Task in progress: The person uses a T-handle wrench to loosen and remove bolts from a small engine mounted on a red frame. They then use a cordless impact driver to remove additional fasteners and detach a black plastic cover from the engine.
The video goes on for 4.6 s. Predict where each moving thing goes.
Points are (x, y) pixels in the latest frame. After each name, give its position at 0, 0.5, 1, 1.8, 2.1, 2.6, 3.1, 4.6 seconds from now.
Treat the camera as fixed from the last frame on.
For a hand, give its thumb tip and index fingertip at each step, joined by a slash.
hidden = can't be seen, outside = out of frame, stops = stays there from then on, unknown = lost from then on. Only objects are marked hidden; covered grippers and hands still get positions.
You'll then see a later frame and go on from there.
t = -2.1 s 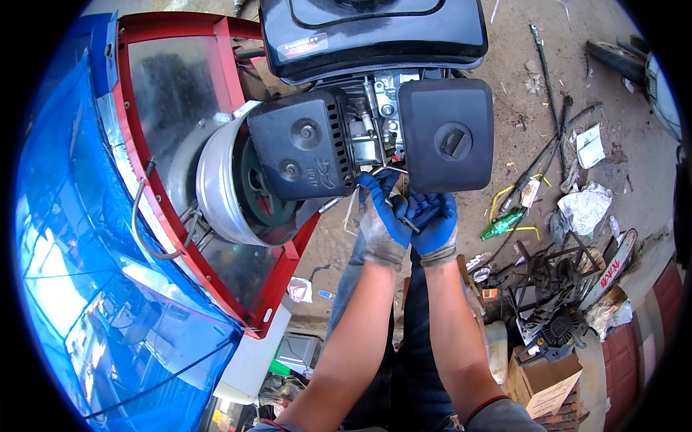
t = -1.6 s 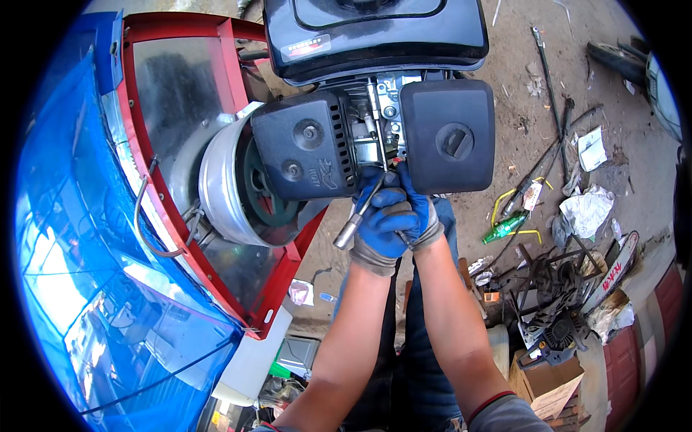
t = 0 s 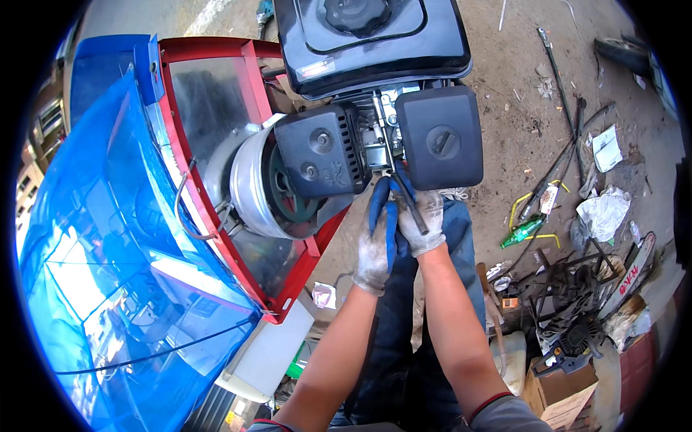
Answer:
three-way metal socket wrench: (394, 176) (393, 175) (398, 179) (390, 178) (389, 178) (421, 233) (392, 201) (398, 180)
left hand: (394, 218)/(384, 190) (402, 202)/(393, 184) (392, 178)/(396, 181) (402, 198)/(389, 182) (393, 193)/(395, 183) (423, 249)/(412, 228) (399, 219)/(394, 206) (405, 185)/(396, 178)
right hand: (394, 190)/(393, 173) (423, 209)/(415, 190) (445, 207)/(439, 196) (401, 181)/(395, 163) (425, 180)/(406, 170) (420, 234)/(419, 217) (406, 206)/(402, 191) (413, 190)/(406, 183)

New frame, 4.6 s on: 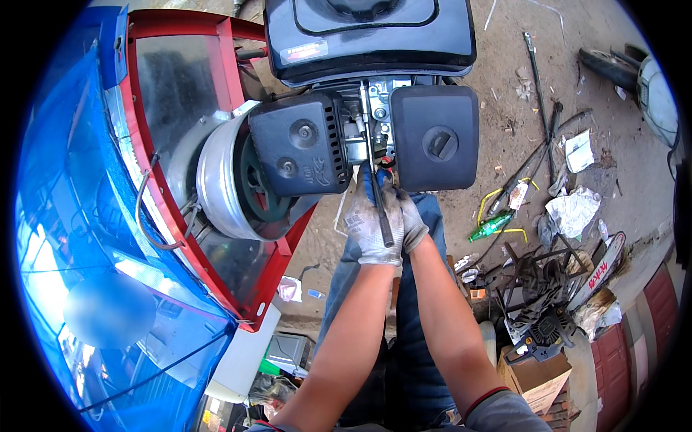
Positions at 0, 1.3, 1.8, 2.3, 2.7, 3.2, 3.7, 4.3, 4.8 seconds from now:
three-way metal socket wrench: (373, 175) (356, 197) (376, 172) (376, 173) (382, 174) (378, 173) (377, 172) (367, 174) (374, 176)
small steel bolt: hidden hidden (412, 226) (401, 234) (399, 235) (396, 236) (394, 238) (402, 232) (409, 227)
left hand: (384, 182)/(374, 174) (381, 202)/(382, 196) (365, 175)/(384, 176) (367, 181)/(380, 181) (379, 190)/(366, 170) (371, 172)/(389, 180) (360, 180)/(371, 181) (369, 187)/(373, 172) (366, 168)/(382, 175)
right hand: (387, 185)/(379, 177) (348, 248)/(365, 240) (486, 212)/(466, 208) (386, 192)/(389, 176) (389, 209)/(397, 188) (451, 222)/(439, 220) (396, 188)/(379, 181) (382, 217)/(377, 191) (443, 262)/(424, 250)

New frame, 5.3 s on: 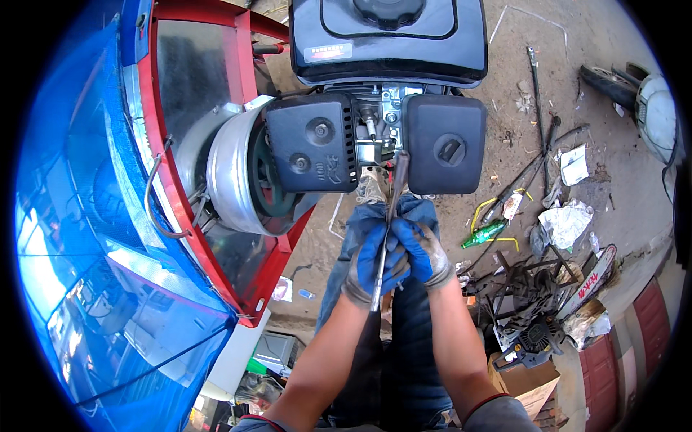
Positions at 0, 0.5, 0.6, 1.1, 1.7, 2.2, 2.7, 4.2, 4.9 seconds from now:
three-way metal socket wrench: (387, 229) (539, 270) (545, 260) outside (416, 3) (419, 14) (418, 15) (416, 1) outside
small steel bolt: (399, 285) (437, 285) (489, 253) hidden hidden hidden hidden hidden hidden
left hand: (380, 225)/(385, 247) (438, 242)/(455, 230) (465, 219)/(481, 196) (388, 124)/(380, 127) (398, 110)/(396, 124) (396, 116)/(390, 126) (404, 127)/(400, 134) (392, 109)/(382, 116) (398, 89)/(385, 99)
right hand: (397, 232)/(389, 223) (516, 262)/(507, 245) (527, 249)/(520, 227) outside (413, 19)/outside (417, 31)/outside (414, 30)/outside (409, 15)/outside outside

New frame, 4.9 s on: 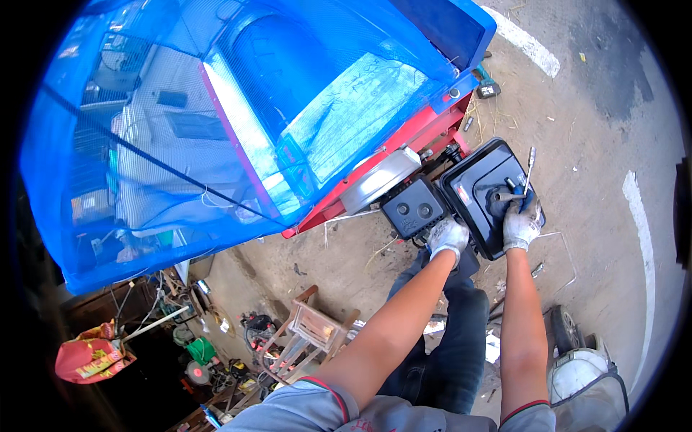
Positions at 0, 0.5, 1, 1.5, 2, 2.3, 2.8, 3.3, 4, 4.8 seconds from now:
three-way metal socket wrench: (523, 197) (476, 286) (439, 332) (473, 309) (551, 237) (526, 165) (490, 178) (485, 185) stops
left hand: (461, 221)/(450, 215) (489, 292)/(461, 265) (437, 330)/(436, 316) (496, 346)/(469, 310) (447, 250)/(436, 243) (455, 224)/(447, 222) (442, 238)/(433, 233) (410, 251)/(409, 257) (401, 261)/(401, 264) (400, 258)/(397, 260)
right hand: (515, 198)/(528, 191) (475, 292)/(475, 273) (469, 339)/(461, 325) (483, 337)/(478, 311) (538, 245)/(540, 226) (516, 180)/(509, 161) (484, 198)/(481, 175) (481, 200)/(478, 183) stops

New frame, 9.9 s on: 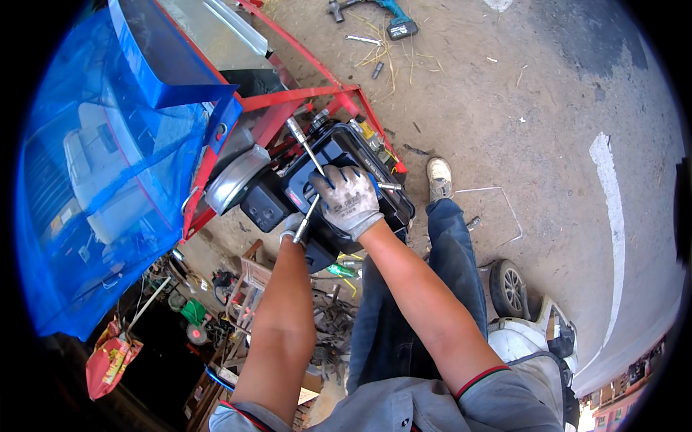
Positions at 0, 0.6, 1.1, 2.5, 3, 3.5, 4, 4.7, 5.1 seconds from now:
three-way metal socket wrench: (326, 181) (326, 181) (325, 180) (329, 180) (337, 171) (366, 204) (383, 274) (492, 158) (441, 121)
small steel bolt: hidden hidden hidden hidden (292, 263) (301, 259) (285, 276) hidden hidden
left hand: (310, 219)/(312, 221) (310, 218)/(313, 220) (309, 216)/(312, 219) (301, 220)/(301, 224) (293, 263)/(288, 259) (305, 258)/(297, 253) (391, 300)/(365, 248) (497, 168)/(463, 147) (419, 155)/(420, 150)

